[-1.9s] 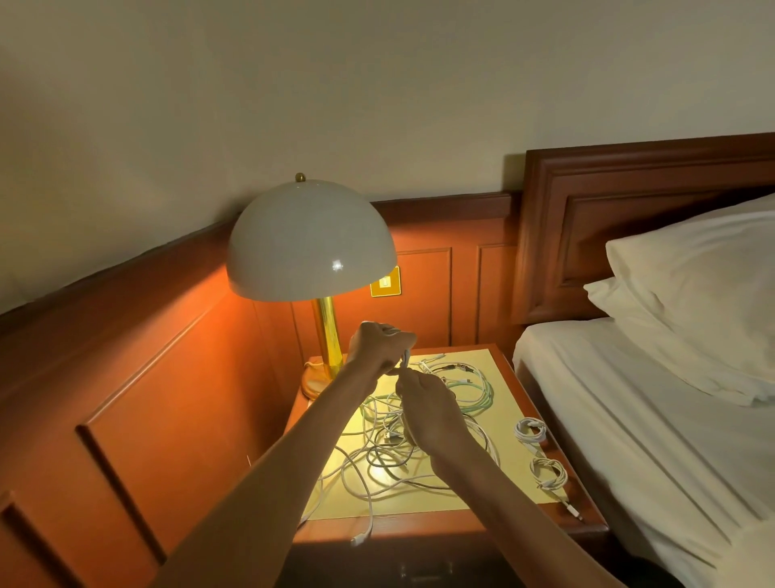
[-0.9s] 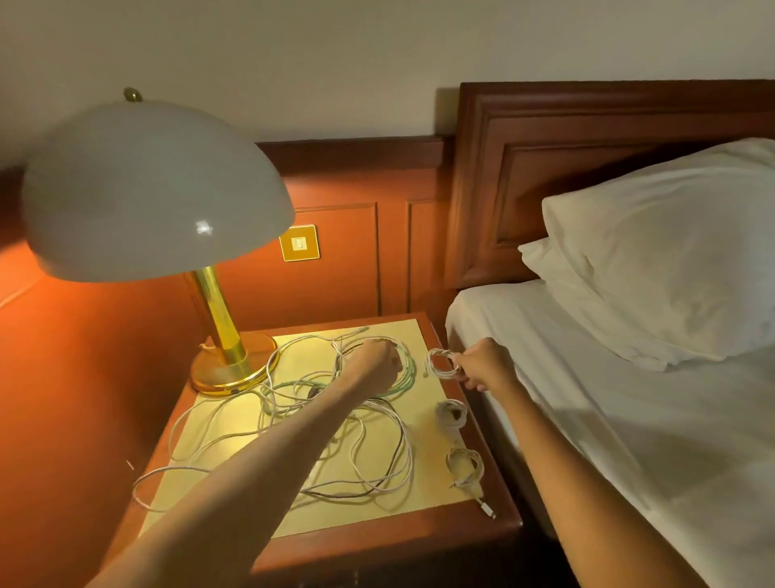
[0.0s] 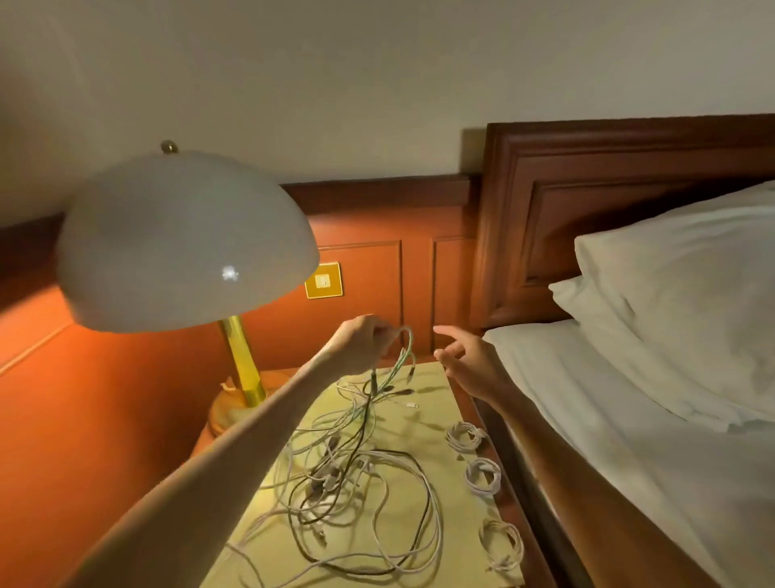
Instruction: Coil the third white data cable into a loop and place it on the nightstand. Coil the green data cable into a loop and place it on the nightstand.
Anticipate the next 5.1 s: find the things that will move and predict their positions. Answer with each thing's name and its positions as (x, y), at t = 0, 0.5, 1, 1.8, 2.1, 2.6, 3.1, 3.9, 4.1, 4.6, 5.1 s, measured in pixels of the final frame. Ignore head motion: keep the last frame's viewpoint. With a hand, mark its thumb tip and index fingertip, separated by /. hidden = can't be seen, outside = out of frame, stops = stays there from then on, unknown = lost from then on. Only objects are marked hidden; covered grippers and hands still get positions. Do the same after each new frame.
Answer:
green data cable: (390, 370) (257, 232) outside outside hidden hidden hidden hidden hidden hidden hidden
left hand: (392, 329)/(389, 342) (276, 141)/(290, 145) outside/(39, 43) unknown
right hand: (434, 348)/(436, 330) (354, 209)/(342, 228) outside unknown

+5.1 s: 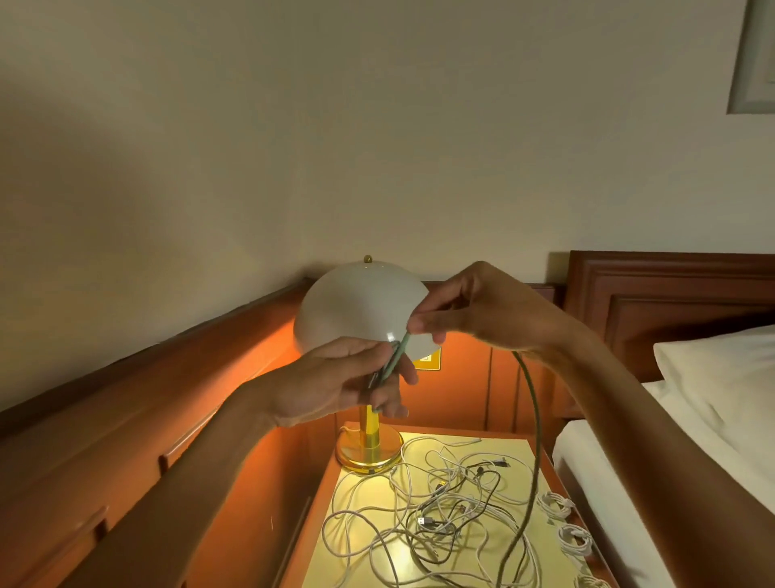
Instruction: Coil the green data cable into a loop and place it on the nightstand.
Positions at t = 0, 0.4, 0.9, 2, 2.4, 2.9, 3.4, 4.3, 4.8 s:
green data cable: (392, 360) (381, 337) (374, 341) (378, 355) (383, 328) (400, 375) (378, 355) (420, 397) (420, 404)
left hand: (391, 349)/(414, 382) (368, 306)/(385, 303) (363, 311)/(382, 309) (386, 325)/(387, 335) (371, 298)/(392, 298) (407, 360)/(398, 394) (375, 325)/(389, 339) (410, 360)/(408, 392) (420, 362)/(417, 402)
right hand: (409, 317)/(405, 320) (399, 351)/(384, 386) (391, 382)/(388, 392) (410, 314)/(410, 337) (385, 375)/(389, 413) (416, 350)/(412, 347) (387, 391)/(380, 410) (428, 394)/(418, 370) (432, 396)/(423, 392)

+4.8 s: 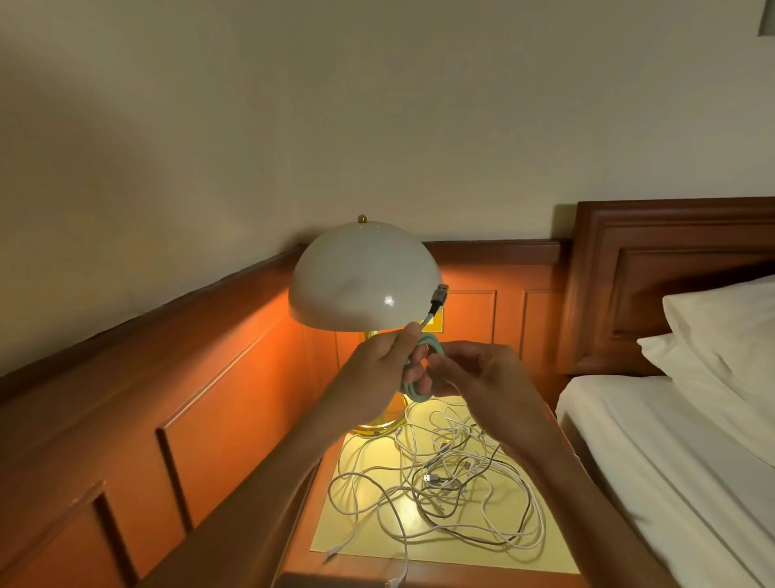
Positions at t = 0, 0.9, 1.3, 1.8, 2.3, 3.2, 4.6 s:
green data cable: (420, 366) (441, 338) (434, 334) (434, 350) (423, 359) (437, 371) (446, 364)
left hand: (418, 322)/(416, 364) (438, 308)/(435, 344) (443, 279)/(427, 332) (440, 314)/(428, 345) (423, 322)/(416, 337) (439, 325)/(442, 359) (454, 353)/(439, 361)
right hand: (433, 357)/(423, 353) (443, 334)/(428, 327) (451, 319)/(443, 336) (442, 335)/(429, 332) (425, 345)/(430, 332) (454, 335)/(450, 330) (457, 318)/(448, 329)

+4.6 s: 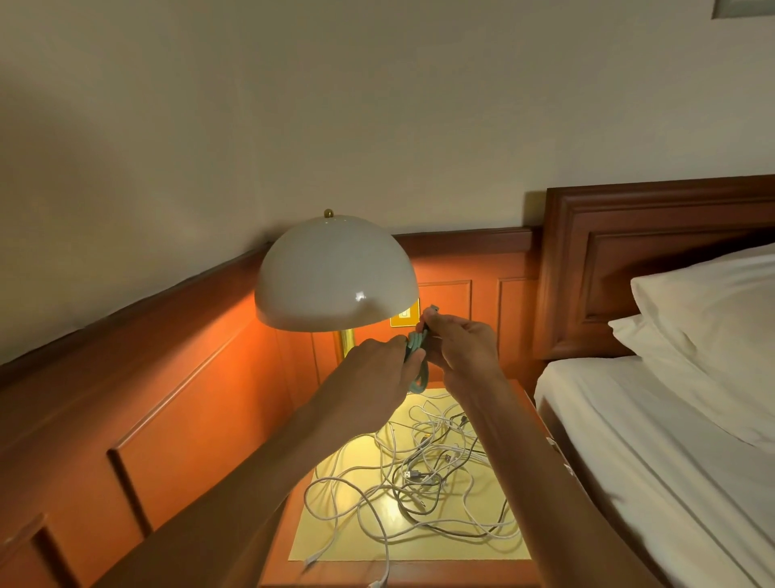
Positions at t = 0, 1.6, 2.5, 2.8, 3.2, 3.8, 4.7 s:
green data cable: (417, 361) (418, 351) (434, 346) (427, 355) (417, 355) (415, 374) (421, 376)
left hand: (422, 350)/(408, 358) (408, 317)/(402, 329) (428, 332)/(422, 341) (426, 336)/(433, 329) (417, 336)/(417, 348) (409, 360)/(403, 376) (419, 360)/(416, 362)
right hand: (426, 313)/(418, 325) (423, 337)/(414, 341) (414, 357)/(414, 350) (419, 358)/(421, 371) (423, 374)/(422, 334) (424, 372)/(415, 353) (435, 362)/(442, 391)

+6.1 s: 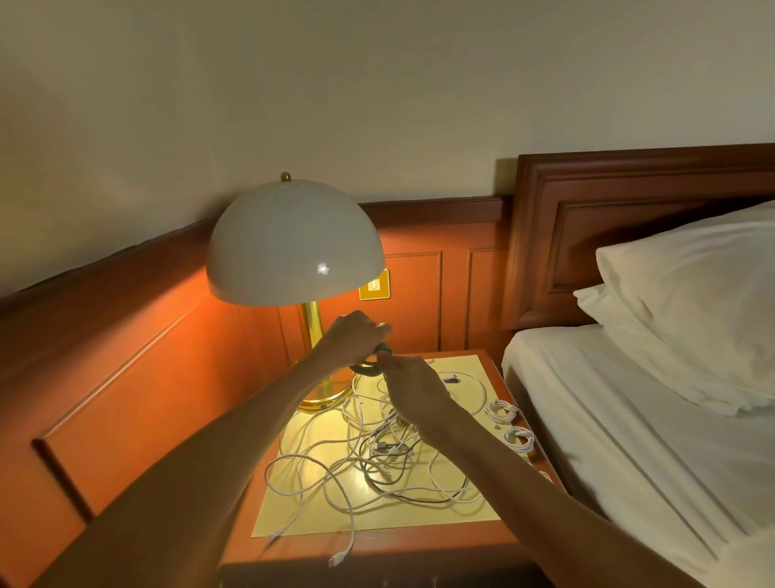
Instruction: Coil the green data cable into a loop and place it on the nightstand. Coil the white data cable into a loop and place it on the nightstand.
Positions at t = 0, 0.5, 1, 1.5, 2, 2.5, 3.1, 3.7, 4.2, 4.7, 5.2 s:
green data cable: (371, 361) (396, 368) (503, 354) (498, 381) (486, 385) stops
white data cable: hidden hidden (470, 404) (474, 369) (450, 347) (448, 291) (414, 195) (463, 83) (524, 70) outside (386, 158)
left hand: (382, 320)/(375, 342) (403, 327)/(391, 351) (475, 344)/(473, 354) (454, 392)/(449, 390) (443, 360)/(438, 362) (429, 290)/(428, 292) (386, 124)/(385, 126) (313, 39)/(310, 89) (302, 62)/(317, 123) outside/(297, 48) (281, 8)/(289, 75)
right hand: (383, 359)/(381, 363) (405, 367)/(403, 398) (510, 352)/(509, 354) (508, 377)/(508, 380) (487, 382)/(490, 372) (441, 325)/(448, 297) (400, 168)/(400, 158) outside outside outside (346, 49)/(349, 81)

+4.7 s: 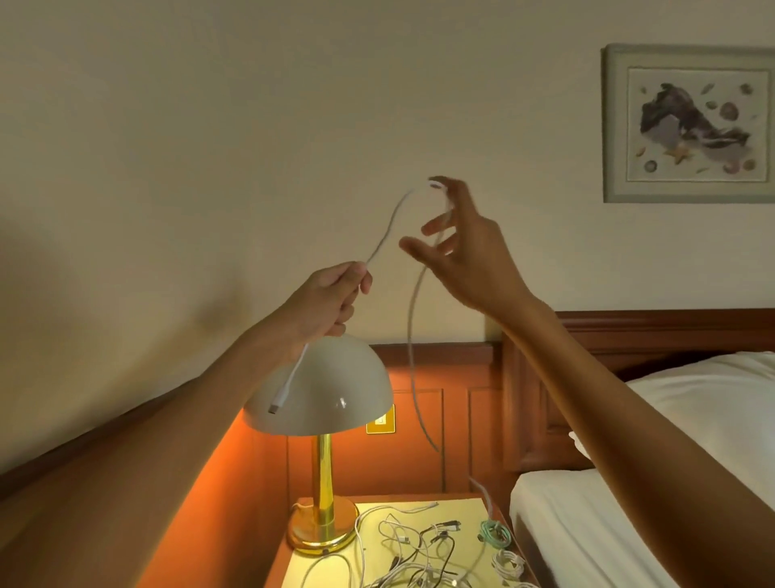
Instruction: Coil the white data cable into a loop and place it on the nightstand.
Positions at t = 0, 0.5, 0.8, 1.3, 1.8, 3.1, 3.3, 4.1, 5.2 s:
white data cable: (414, 297) (408, 364) (436, 330) (420, 351) (422, 370) (335, 399) (344, 396) (340, 371) (355, 413)
left hand: (363, 260)/(360, 292) (357, 281)/(357, 309) (356, 298)/(364, 319) (351, 288)/(371, 308) (350, 336)/(379, 353) (331, 357)/(351, 353) (363, 378)/(365, 392) (331, 336)/(349, 340) (361, 393)/(370, 412)
right hand: (402, 240)/(436, 177) (386, 298)/(385, 306) (417, 199)/(417, 220) (380, 263)/(368, 283) (368, 285)/(361, 295) (350, 441)/(334, 455) (360, 406)/(362, 405) (349, 412)/(343, 437) (362, 408)/(364, 409)

